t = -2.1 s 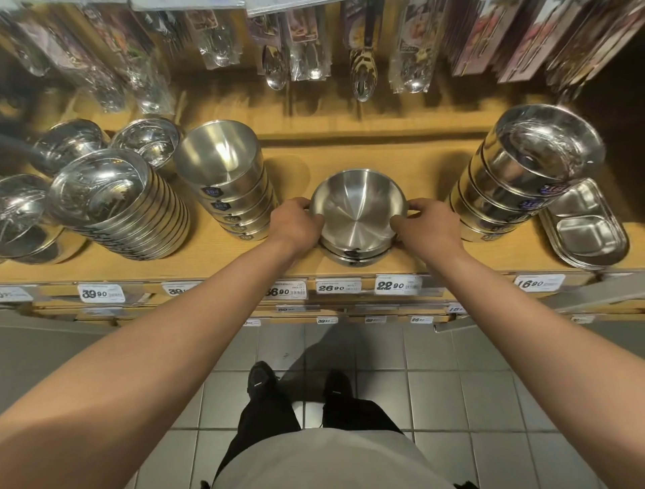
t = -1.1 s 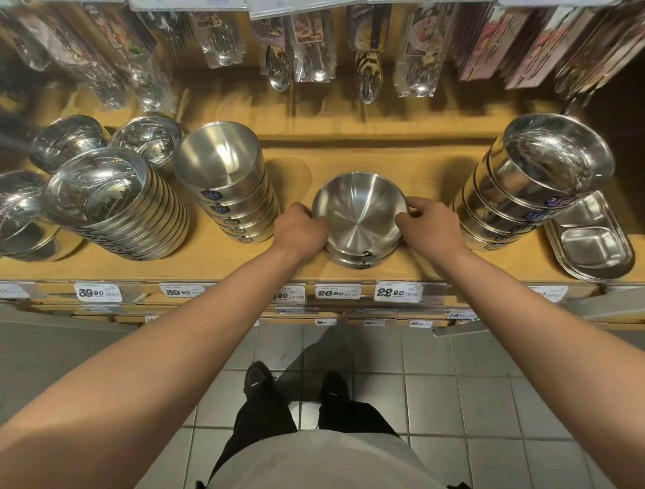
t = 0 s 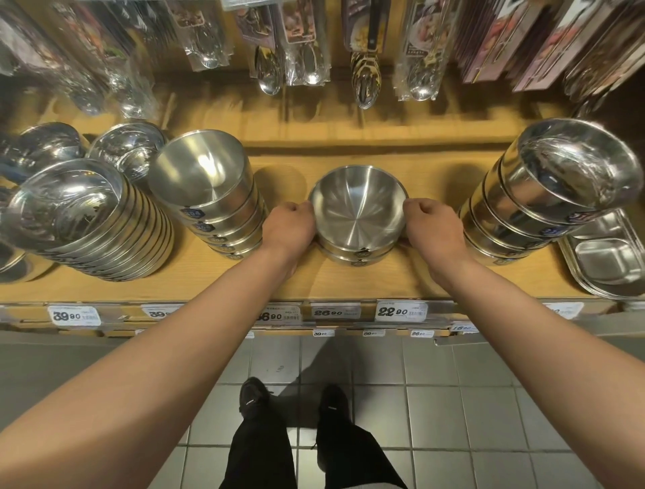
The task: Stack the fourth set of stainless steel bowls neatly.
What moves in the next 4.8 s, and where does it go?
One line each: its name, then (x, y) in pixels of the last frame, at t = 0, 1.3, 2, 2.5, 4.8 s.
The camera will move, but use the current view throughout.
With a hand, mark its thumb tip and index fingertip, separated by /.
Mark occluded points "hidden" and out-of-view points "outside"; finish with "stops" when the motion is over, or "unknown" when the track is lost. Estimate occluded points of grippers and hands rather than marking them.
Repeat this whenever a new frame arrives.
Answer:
short stack of wide brushed steel bowls: (359, 214) (330, 225) stops
left hand: (308, 202)/(312, 220) outside outside outside unknown
right hand: (409, 201)/(396, 219) outside (26, 114)/(2, 130) (116, 140)/(116, 146) unknown

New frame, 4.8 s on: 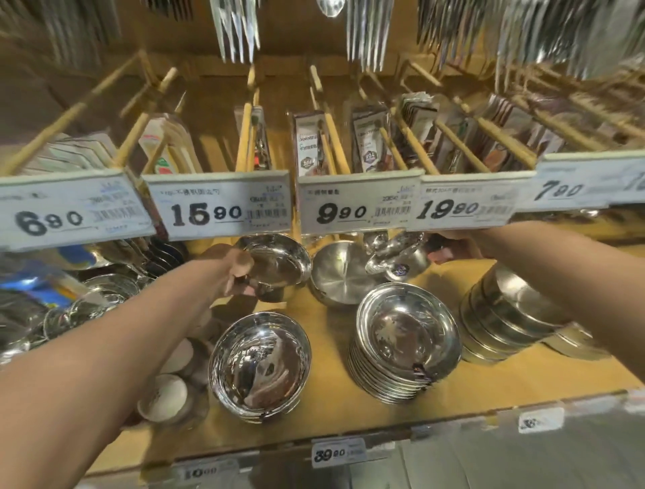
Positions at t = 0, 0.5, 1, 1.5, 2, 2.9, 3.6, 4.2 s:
polished straight-sided steel bowl: hidden hidden (282, 254) (292, 293) (302, 340) (357, 344) (585, 449) (601, 472)
small polished rimmed steel bowl: hidden hidden (439, 237) (436, 299) (419, 326) (415, 320) stops

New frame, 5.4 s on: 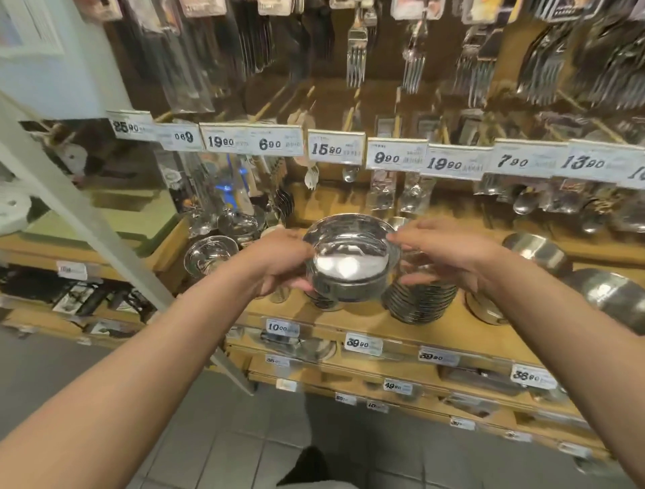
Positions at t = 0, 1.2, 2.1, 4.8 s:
polished straight-sided steel bowl: (351, 256) (329, 257) (326, 257) (333, 258)
wide brushed steel bowl: (399, 231) (399, 231) (399, 231) (382, 209)
left hand: (311, 263)/(319, 261) (302, 256)/(303, 262) (301, 254)/(300, 256) (348, 201)/(352, 200)
right hand: (383, 244)/(384, 247) (349, 262)/(357, 260) (355, 257)/(364, 254) (450, 269)/(442, 268)

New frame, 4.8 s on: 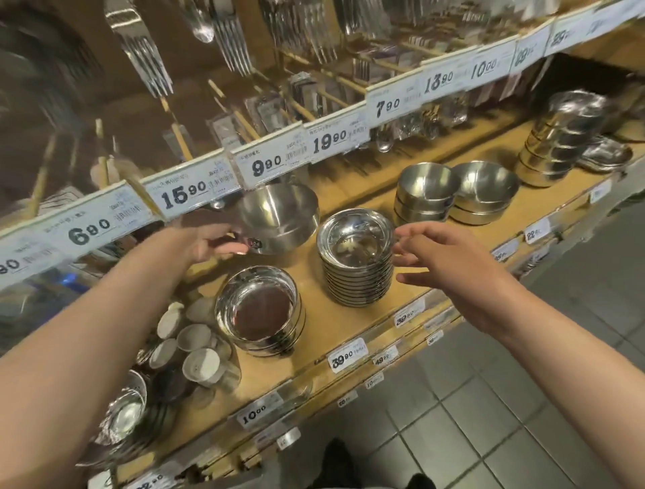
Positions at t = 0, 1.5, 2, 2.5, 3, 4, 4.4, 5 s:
wide brushed steel bowl: (277, 216) (606, 225) (539, 153) (489, 159) (485, 168) (478, 174) (477, 175) (483, 172)
left hand: (240, 231)/(244, 228) (552, 220)/(564, 213) (509, 162)/(513, 162) (469, 168)/(468, 171) (458, 181)/(452, 184) (458, 187)/(454, 189) (461, 186)/(449, 191) (469, 186)/(461, 197)
right hand: (399, 241)/(390, 245) outside (580, 150)/(573, 139) (522, 154)/(510, 150) (521, 156)/(503, 153) (506, 167)/(493, 161) (506, 168)/(491, 163) (513, 162)/(498, 167)

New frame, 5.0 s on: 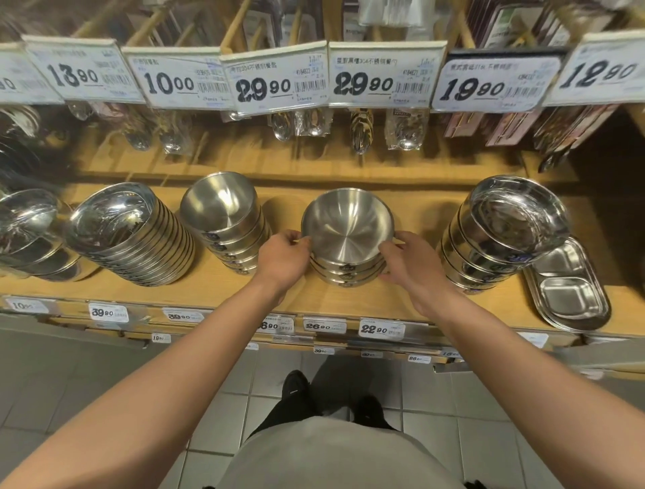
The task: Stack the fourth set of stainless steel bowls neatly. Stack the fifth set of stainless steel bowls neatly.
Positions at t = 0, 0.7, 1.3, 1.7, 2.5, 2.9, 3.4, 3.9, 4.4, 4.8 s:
small polished rimmed steel bowl: (112, 219) (112, 219) (112, 219) (112, 219) (112, 219) (112, 219) (112, 219) (123, 222) (124, 221) (117, 231)
left hand: (306, 234)/(307, 241) (333, 278)/(341, 283) (269, 311)/(273, 323) (227, 324)/(235, 328) (88, 346)/(101, 346) (92, 360)/(105, 351) (72, 303)/(93, 299) (80, 226)/(111, 225) (81, 210)/(126, 217) (78, 217)/(124, 223)
right hand: (377, 238)/(388, 232) (492, 302)/(479, 292) (511, 384)/(497, 372) (461, 378)/(448, 364) (326, 312)/(319, 312) (323, 308)/(316, 303) (238, 295)/(237, 291) (164, 225)/(178, 215) (144, 212)/(154, 211) (143, 223)/(148, 217)

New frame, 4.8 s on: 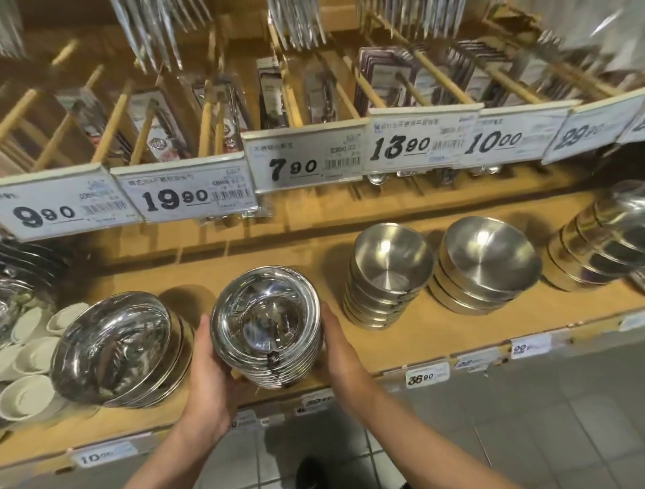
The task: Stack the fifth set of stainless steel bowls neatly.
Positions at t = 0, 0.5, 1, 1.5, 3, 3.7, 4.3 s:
short stack of wide brushed steel bowls: (476, 289) (476, 289) (476, 289) (476, 289) (421, 254) (433, 251) (433, 251)
small polished rimmed steel bowl: (266, 318) (262, 288) (259, 242) stops
wide brushed steel bowl: (489, 257) (489, 257) (489, 257) (489, 257) (439, 219) (443, 216) (443, 216)
tall stack of polished rimmed steel bowls: (271, 336) (268, 310) (264, 265) stops
stack of small brushed steel bowls: (386, 274) (386, 274) (386, 274) (386, 274) (386, 274) (388, 272) (446, 278)
left hand: (203, 313)/(246, 307) (209, 300)/(240, 294) (217, 263)/(249, 258) (285, 319)/(299, 323) (325, 309)/(334, 307) (349, 260)/(359, 262) (409, 261)/(422, 268)
right hand: (317, 300)/(293, 292) (312, 288)/(296, 279) (299, 263)/(292, 254) (385, 356)/(373, 348) (466, 245)/(457, 246) (432, 245)/(395, 248) (493, 256)/(448, 258)

